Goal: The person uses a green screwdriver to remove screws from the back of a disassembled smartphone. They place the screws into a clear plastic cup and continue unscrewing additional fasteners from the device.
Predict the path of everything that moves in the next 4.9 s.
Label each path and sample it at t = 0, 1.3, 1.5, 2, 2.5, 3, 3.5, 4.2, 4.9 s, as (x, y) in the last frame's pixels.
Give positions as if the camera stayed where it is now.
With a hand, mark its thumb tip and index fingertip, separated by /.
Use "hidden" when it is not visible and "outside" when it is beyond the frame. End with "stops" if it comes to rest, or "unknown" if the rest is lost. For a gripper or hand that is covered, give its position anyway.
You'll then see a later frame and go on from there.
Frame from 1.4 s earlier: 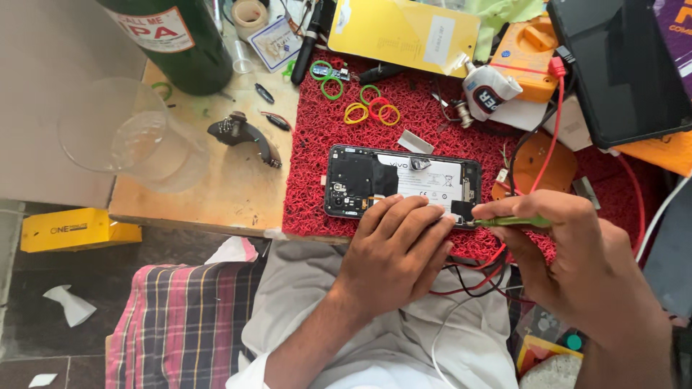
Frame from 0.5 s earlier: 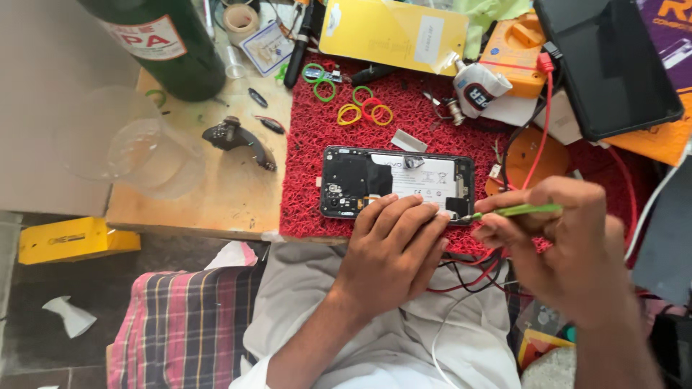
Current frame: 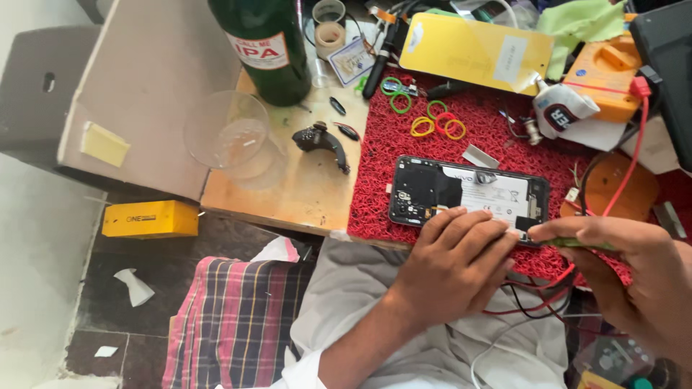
green screwdriver: (573, 242) (621, 242) (615, 245) (631, 251) (626, 255) (627, 259) (620, 259) (613, 256) (568, 259)
curved black magnet piece: (325, 140) (325, 140) (325, 140) (323, 138) (326, 141) (333, 148) stops
left hand: (508, 265)/(512, 232) (323, 184)/(317, 170) (327, 166)/(324, 163) (334, 151)/(331, 159) (308, 153)/(298, 112) (317, 161)/(300, 131) (315, 166)/(305, 157) (311, 162)/(302, 157) (317, 166)/(304, 168)
right hand: (566, 242)/(587, 214) (626, 229)/(614, 220) (606, 237)/(597, 231) (600, 242)/(591, 240) (602, 246)/(592, 242) (587, 255)/(582, 249) (581, 255)/(572, 251) (573, 252)/(599, 228) (541, 261)/(606, 219)

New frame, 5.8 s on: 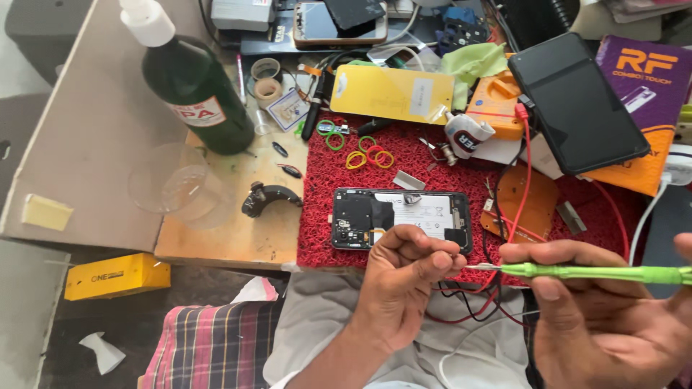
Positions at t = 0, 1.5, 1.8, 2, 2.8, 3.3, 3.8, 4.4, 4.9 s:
green screwdriver: (589, 272) (579, 291) (579, 293) (580, 294) (582, 232) (525, 207) (517, 207) (510, 208) (508, 206)
left hand: (438, 258)/(423, 242) (454, 274)/(430, 246) (456, 278)/(432, 245) (459, 278)/(434, 244) (454, 264)/(450, 241) (461, 270)/(452, 235) stops
right hand: (544, 269)/(650, 240) (535, 281)/(543, 266) (539, 284)/(545, 269) (540, 286)/(546, 271) (536, 232)/(569, 213) (499, 218)/(544, 183) (495, 215)/(535, 180) (485, 215)/(526, 181) (478, 213)/(526, 178)

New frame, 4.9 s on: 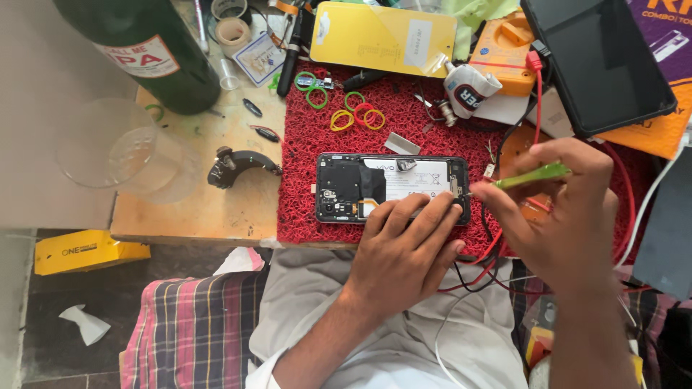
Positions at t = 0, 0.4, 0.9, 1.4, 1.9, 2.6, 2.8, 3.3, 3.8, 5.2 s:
green screwdriver: (519, 179) (513, 184) (517, 177) (513, 177) (509, 181) (507, 178) (504, 182) (515, 184) (534, 182) (589, 256)
left hand: (458, 246)/(451, 208) (458, 246)/(451, 207) (457, 244)/(453, 208) (457, 242)/(452, 208) (456, 242)/(451, 208) (459, 247)/(453, 209) (458, 246)/(452, 208) (456, 247)/(451, 209) (332, 213)/(329, 202) (431, 256)/(426, 243)
right hand: (483, 187)/(544, 147) (478, 196)/(531, 156) (484, 184)/(538, 152) (477, 188)/(531, 148) (499, 193)/(530, 163) (499, 191)/(525, 154) (500, 191)/(526, 159) (486, 190)/(534, 165) (523, 183)/(518, 176) (559, 255)/(673, 209)

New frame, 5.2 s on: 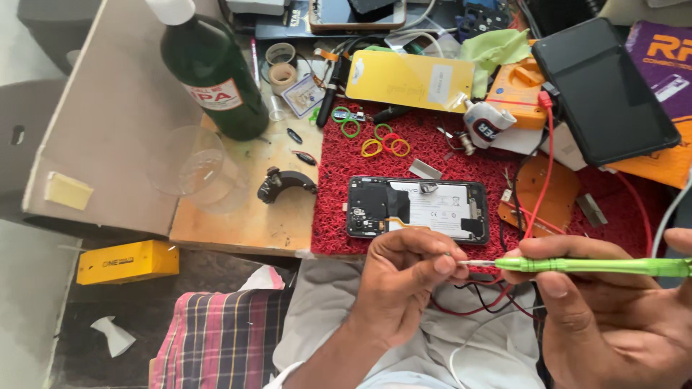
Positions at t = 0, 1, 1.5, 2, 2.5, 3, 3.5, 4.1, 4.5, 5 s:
green screwdriver: (584, 265) (597, 261) (589, 258) (588, 259) (579, 188) (540, 176) (536, 176) (522, 177) (512, 179) (511, 179)
left hand: (442, 263)/(438, 252) (458, 266)/(454, 253) (459, 266)/(454, 254) (461, 264)/(459, 253) (472, 262)/(467, 238) (474, 258)/(468, 229) stops
right hand: (557, 264)/(655, 223) (559, 255)/(632, 217) (562, 255)/(635, 214) (556, 257)/(642, 214) (552, 198)/(621, 164) (519, 183)/(566, 147) (514, 185)/(556, 146) (504, 186)/(539, 150) (483, 186)/(521, 157) (483, 183)/(526, 156)

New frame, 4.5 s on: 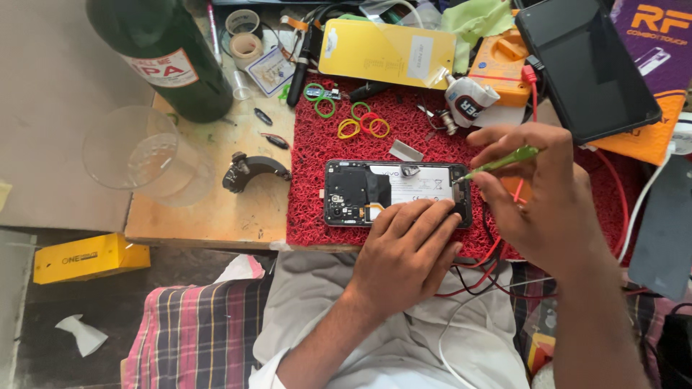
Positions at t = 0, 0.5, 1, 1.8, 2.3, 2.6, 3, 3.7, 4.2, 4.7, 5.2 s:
right hand: (470, 170)/(512, 138) (468, 166)/(515, 135) (464, 168)/(516, 129) (481, 176)/(512, 145) (485, 170)/(511, 139) (473, 179)/(510, 146) (464, 159)/(520, 134) (486, 165)/(513, 127) (489, 170)/(514, 130) (492, 171)/(511, 136) (494, 169)/(504, 139)

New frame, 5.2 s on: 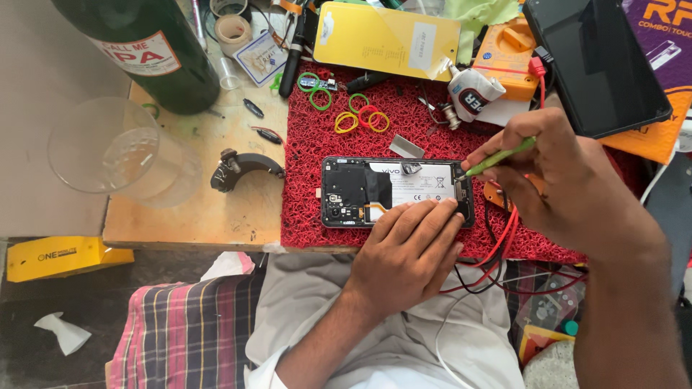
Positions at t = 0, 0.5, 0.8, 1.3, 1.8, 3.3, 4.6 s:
green screwdriver: (497, 158) (497, 157) (492, 154) (495, 158) (500, 157) (525, 165) (531, 189)
left hand: (457, 247)/(455, 215) (456, 247)/(451, 213) (455, 246)/(452, 214) (454, 249)/(451, 214) (455, 248)/(452, 214) (434, 259)/(434, 231) (219, 202)/(208, 197)
right hand: (499, 170)/(513, 139) (490, 166)/(516, 137) (483, 163)/(512, 131) (491, 169)/(514, 135) (476, 159)/(529, 132) (500, 165)/(534, 149) (528, 184)/(523, 185)

